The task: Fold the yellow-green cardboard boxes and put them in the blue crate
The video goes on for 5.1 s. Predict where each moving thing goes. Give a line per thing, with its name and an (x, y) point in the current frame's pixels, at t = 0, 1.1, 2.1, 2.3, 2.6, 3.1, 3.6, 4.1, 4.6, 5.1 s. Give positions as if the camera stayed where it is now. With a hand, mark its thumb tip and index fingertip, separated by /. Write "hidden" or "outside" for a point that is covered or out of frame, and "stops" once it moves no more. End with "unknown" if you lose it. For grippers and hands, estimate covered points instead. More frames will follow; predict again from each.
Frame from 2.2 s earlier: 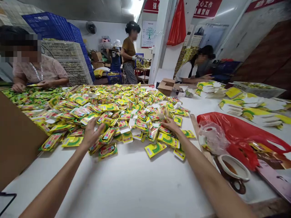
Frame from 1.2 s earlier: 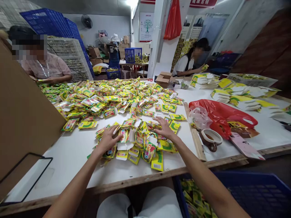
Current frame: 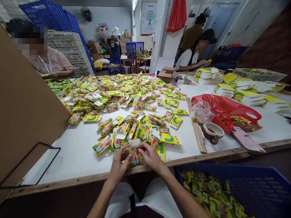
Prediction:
yellow-green cardboard box: hidden hidden (134, 146) (132, 155) (134, 156) (132, 155) (132, 162) (133, 157) (131, 158) (137, 158)
left hand: (132, 154)/(131, 145) (135, 154)/(137, 152) (128, 152)/(128, 151) (129, 152)/(127, 149) (130, 157)/(125, 150) (129, 152)/(128, 146) (128, 167)/(132, 163) (128, 157)/(130, 151) (128, 153)/(130, 149) (129, 158)/(132, 152)
right hand: (140, 150)/(137, 147) (139, 151)/(137, 151) (136, 157)/(131, 153) (136, 159)/(133, 152) (138, 158)/(139, 150) (137, 146)/(134, 148) (140, 163)/(134, 158) (138, 154)/(133, 150) (133, 151)/(132, 151) (149, 155)/(146, 154)

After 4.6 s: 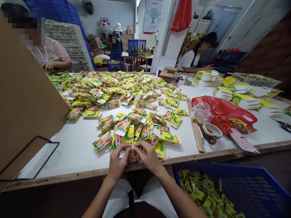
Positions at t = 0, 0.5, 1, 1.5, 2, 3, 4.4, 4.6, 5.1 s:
yellow-green cardboard box: (133, 155) (139, 155) hidden hidden hidden hidden hidden hidden hidden
yellow-green cardboard box: hidden hidden (140, 152) (136, 151) (135, 153) (134, 156) hidden hidden hidden
yellow-green cardboard box: hidden hidden hidden hidden hidden hidden (126, 141) (134, 149) (139, 158)
left hand: (130, 149)/(132, 146) (131, 155)/(134, 149) (139, 156)/(142, 152) (132, 153)/(129, 145) (131, 154)/(130, 144) (131, 154)/(131, 149) (121, 140)/(125, 139) (126, 148)/(130, 147) (133, 163)/(135, 155)
right hand: (135, 148)/(134, 148) (151, 152)/(148, 152) (158, 160)/(158, 153) (141, 147)/(142, 141) (138, 145)/(133, 146) (136, 153)/(134, 149) (164, 148)/(163, 142) (142, 150)/(142, 143) (145, 161)/(142, 160)

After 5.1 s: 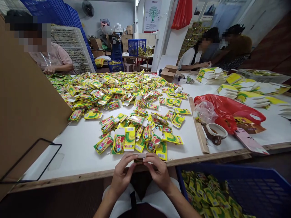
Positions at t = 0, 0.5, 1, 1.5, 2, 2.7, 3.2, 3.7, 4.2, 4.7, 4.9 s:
yellow-green cardboard box: (140, 160) (139, 154) (140, 155) (140, 154) (139, 156) hidden hidden hidden hidden hidden hidden
yellow-green cardboard box: (119, 142) (119, 142) (119, 142) (119, 142) (119, 142) (119, 145) (138, 153) (134, 156) (134, 156) (201, 160) hidden
left hand: (134, 165)/(136, 157) (134, 153)/(137, 149) (138, 149)/(139, 147) (138, 145)/(138, 144) (137, 151)/(140, 149) (121, 147)/(113, 138) (135, 153)/(135, 145) (132, 152)/(133, 150) (131, 152)/(132, 150) (133, 146)/(127, 137) (130, 144)/(129, 138)
right hand: (147, 163)/(143, 162) (144, 150)/(141, 148) (142, 148)/(140, 148) (141, 144)/(139, 145) (141, 149)/(139, 148) (158, 154)/(155, 151) (142, 148)/(138, 148) (137, 151)/(134, 150) (136, 149)/(134, 149) (200, 157)/(199, 155) (180, 160)/(177, 159)

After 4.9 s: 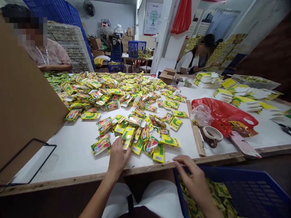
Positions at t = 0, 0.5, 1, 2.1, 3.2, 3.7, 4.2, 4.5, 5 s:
yellow-green cardboard box: (128, 136) (131, 153) (132, 156) (151, 159) hidden hidden hidden hidden hidden
yellow-green cardboard box: hidden hidden (117, 143) (117, 143) (133, 156) (135, 158) (135, 158) (134, 160) (174, 163)
left hand: (128, 146)/(127, 139) (127, 150)/(125, 144) (128, 151)/(129, 146) (120, 150)/(120, 142) (131, 152)/(134, 150) (134, 153)/(136, 149) (133, 150)/(134, 148) (132, 154)/(134, 152) (117, 150)/(115, 146)
right hand: (178, 162)/(175, 161) (137, 153)/(137, 148) (137, 146)/(135, 144) (157, 153)/(153, 152) (138, 150)/(134, 150) (138, 152)/(136, 150) (138, 149)/(137, 148) (139, 152)/(137, 152) (179, 158)/(177, 157)

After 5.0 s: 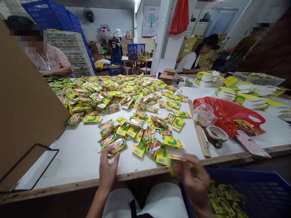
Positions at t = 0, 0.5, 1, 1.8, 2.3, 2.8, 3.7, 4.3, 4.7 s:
yellow-green cardboard box: (116, 147) (116, 148) (134, 161) (137, 161) (138, 161) (138, 161) hidden hidden hidden
yellow-green cardboard box: (140, 148) (140, 148) hidden hidden hidden hidden (140, 149) (135, 155) (134, 160)
left hand: (119, 154)/(116, 150) (111, 154)/(108, 153) (124, 155)/(123, 154) (133, 157)/(133, 151) (134, 157)/(135, 151) (136, 154)/(137, 152) (142, 155)/(137, 144) (131, 158)/(127, 149) (131, 160)/(130, 149)
right hand: (183, 161)/(180, 160) (170, 162)/(168, 165) (135, 154)/(138, 149) (142, 158)/(140, 152) (143, 154)/(140, 152) (140, 154)/(138, 152) (188, 177)/(185, 173) (137, 156)/(139, 146) (137, 156)/(134, 151)

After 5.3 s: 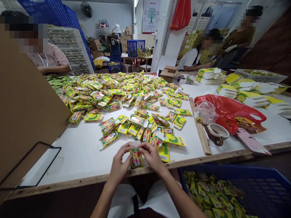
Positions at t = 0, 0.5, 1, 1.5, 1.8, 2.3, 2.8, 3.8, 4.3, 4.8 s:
yellow-green cardboard box: (136, 157) (136, 159) (136, 159) (203, 177) hidden hidden hidden hidden hidden hidden
yellow-green cardboard box: hidden hidden hidden hidden hidden (134, 148) (134, 158) (135, 158) (137, 158) (160, 163)
left hand: (132, 155)/(134, 149) (134, 153)/(135, 151) (133, 153)/(134, 152) (136, 148)/(135, 146) (134, 140)/(135, 139) (126, 148)/(128, 145) (131, 155)/(132, 149) (133, 152)/(134, 148) (133, 151)/(135, 150) (134, 155)/(135, 147)
right hand: (140, 148)/(138, 148) (139, 151)/(137, 150) (139, 151)/(137, 151) (202, 168)/(200, 165) (180, 170)/(176, 171) (137, 152)/(139, 144) (139, 154)/(139, 149) (137, 150)/(137, 149) (139, 149)/(138, 149) (168, 160)/(164, 159)

